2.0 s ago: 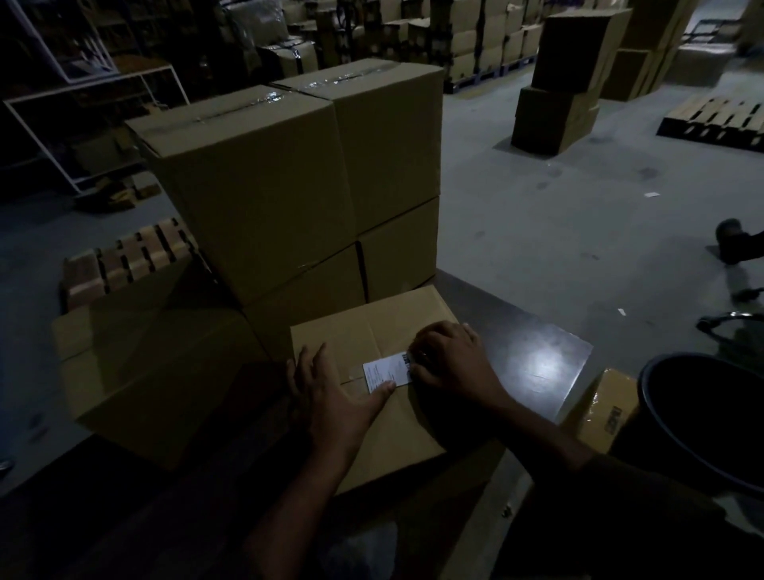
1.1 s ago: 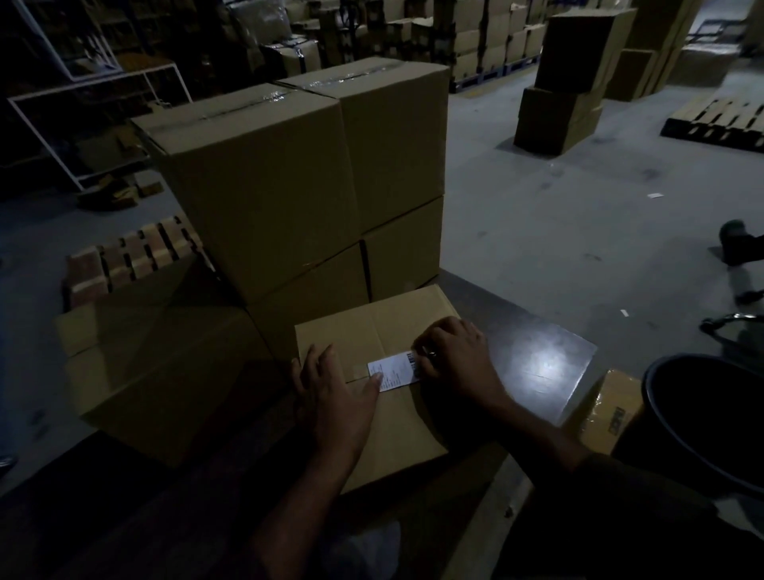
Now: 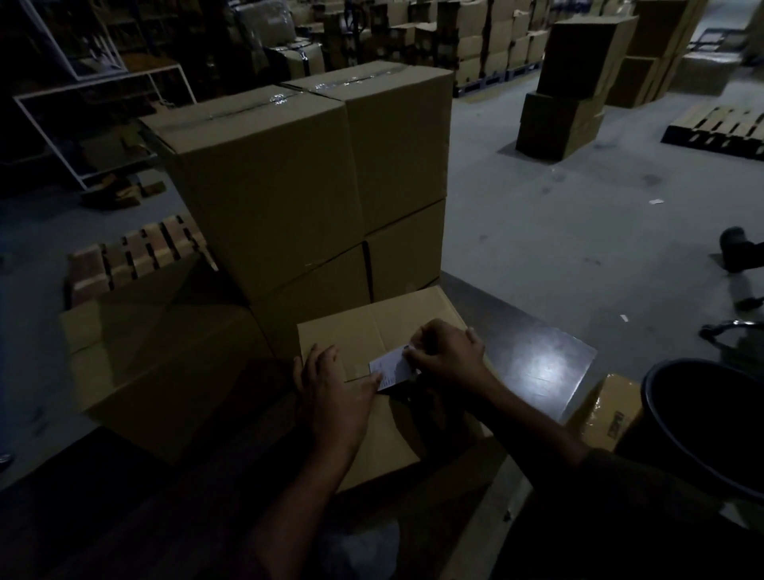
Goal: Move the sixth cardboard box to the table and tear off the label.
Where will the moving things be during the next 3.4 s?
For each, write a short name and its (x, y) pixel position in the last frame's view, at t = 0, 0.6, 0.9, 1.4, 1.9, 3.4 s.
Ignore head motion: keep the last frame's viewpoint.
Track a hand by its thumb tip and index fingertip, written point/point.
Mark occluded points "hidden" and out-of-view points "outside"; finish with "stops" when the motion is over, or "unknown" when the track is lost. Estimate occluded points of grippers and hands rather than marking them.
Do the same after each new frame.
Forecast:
white barcode label: (394, 367) (394, 367) (402, 358) (440, 350) (616, 363) hidden
left hand: (376, 366)/(335, 341) (340, 371)/(333, 342) (334, 377)/(331, 342) (365, 373)/(364, 345) (565, 362)/(557, 321) (469, 338)/(447, 315)
right hand: (406, 341)/(416, 340) (410, 348)/(407, 338) (421, 342)/(420, 335) (465, 348)/(464, 339) (637, 375)/(639, 369) (485, 339)/(481, 336)

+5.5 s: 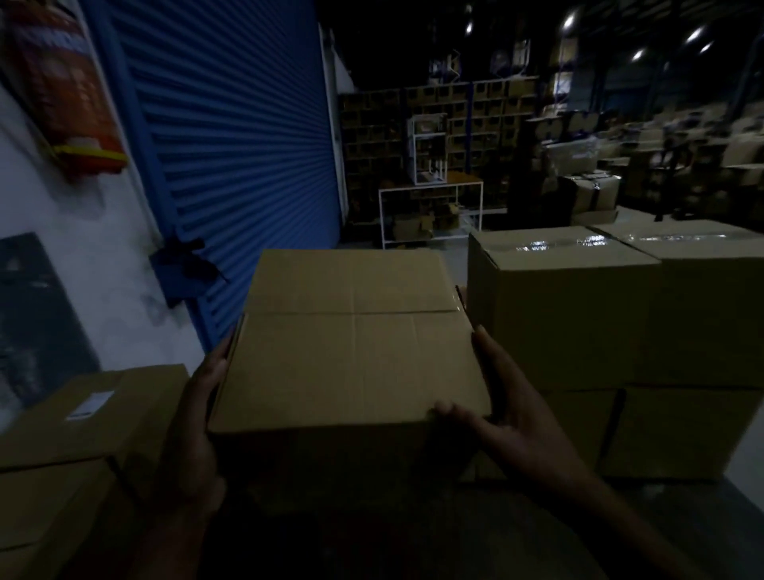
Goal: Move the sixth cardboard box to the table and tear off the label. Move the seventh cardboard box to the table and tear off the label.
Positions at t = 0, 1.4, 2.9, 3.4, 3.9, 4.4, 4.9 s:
brown cardboard box: (352, 383) (412, 356) (402, 324) stops
brown cardboard box: (48, 526) (48, 526) outside outside outside outside outside
left hand: (161, 376)/(182, 346) (340, 277)/(338, 268) outside unknown
right hand: (447, 414)/(480, 314) (447, 311)/(445, 275) outside/(20, 525) unknown

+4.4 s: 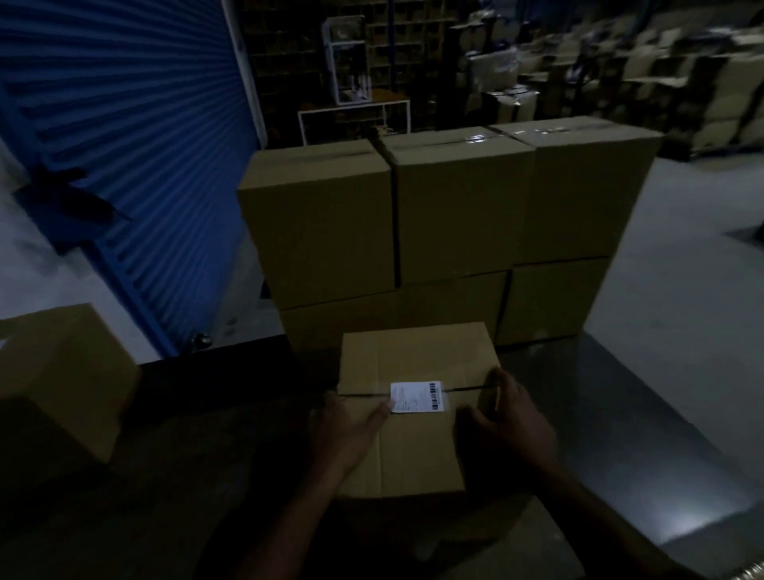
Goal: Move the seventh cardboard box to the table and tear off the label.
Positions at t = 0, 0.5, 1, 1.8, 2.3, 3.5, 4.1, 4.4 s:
brown cardboard box: (420, 425) (471, 421) (471, 428) (473, 429) (476, 430) (470, 423) (469, 412) (479, 414)
left hand: (395, 392)/(347, 388) (446, 396)/(388, 349) (476, 395)/(447, 343) (476, 399)/(449, 350) (471, 403)/(458, 327) (480, 385)/(426, 336) (439, 364)/(415, 336) (462, 392)/(409, 340)
right hand: (462, 400)/(494, 361) (506, 398)/(524, 373) (488, 395)/(493, 389) (487, 397)/(488, 391) (500, 420)/(503, 407) (493, 392)/(498, 390) (510, 416)/(516, 396) (519, 384)/(516, 370)

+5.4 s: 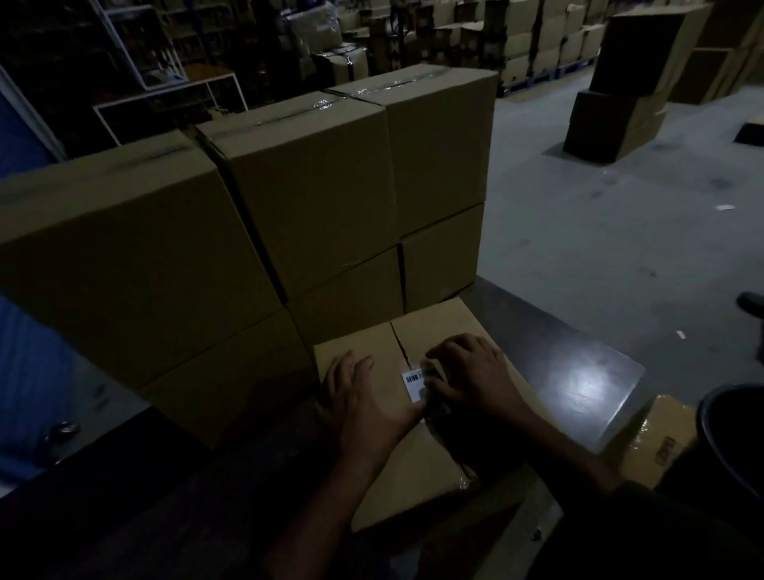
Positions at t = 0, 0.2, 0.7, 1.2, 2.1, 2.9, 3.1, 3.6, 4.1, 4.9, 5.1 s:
left hand: (428, 395)/(373, 353) (432, 396)/(375, 351) (424, 361)/(366, 312) (420, 380)/(349, 340) (412, 375)/(351, 341) stops
right hand: (427, 374)/(429, 361) (429, 376)/(434, 373) (446, 397)/(447, 388) (435, 378)/(435, 368) (453, 376)/(465, 377) (467, 364)/(468, 376) (466, 366)/(468, 374) (465, 368)/(465, 375) (463, 375)/(466, 368) (462, 364)/(464, 370) (455, 367)/(457, 368)

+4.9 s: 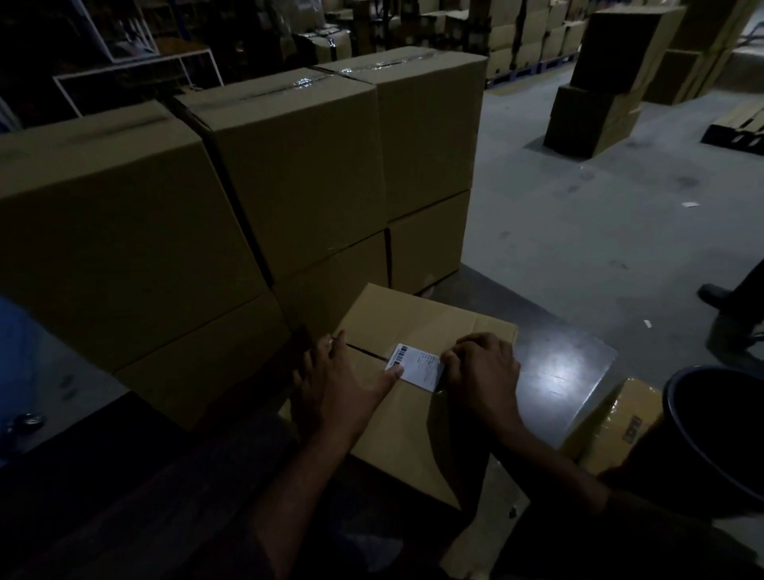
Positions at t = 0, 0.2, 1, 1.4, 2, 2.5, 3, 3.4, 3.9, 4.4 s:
white barcode label: (415, 366) (415, 366) (411, 364) (415, 364) (569, 391) outside hidden hidden hidden hidden
left hand: (401, 357)/(339, 323) (402, 357)/(339, 322) (400, 356)/(339, 323) (356, 346)/(343, 326) (445, 378)/(437, 346) (717, 416)/(701, 387) (722, 408)/(704, 382) (648, 333)/(621, 309) (419, 357)/(397, 332) (395, 390)/(377, 371)
right hand: (449, 346)/(451, 353) (443, 349)/(444, 350) (428, 352)/(435, 344) (434, 355)/(431, 356) (568, 397)/(565, 392) (757, 423)/(748, 425) (737, 436)/(734, 437) (626, 352)/(631, 352) (441, 362)/(430, 348) (413, 405)/(396, 368)

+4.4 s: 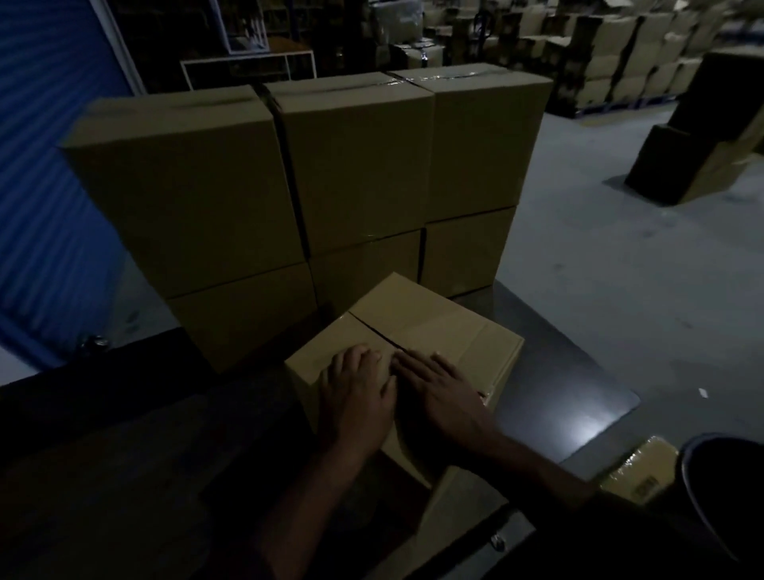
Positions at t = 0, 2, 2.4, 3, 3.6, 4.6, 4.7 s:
brown cardboard box: (403, 377) hidden outside outside outside hidden hidden

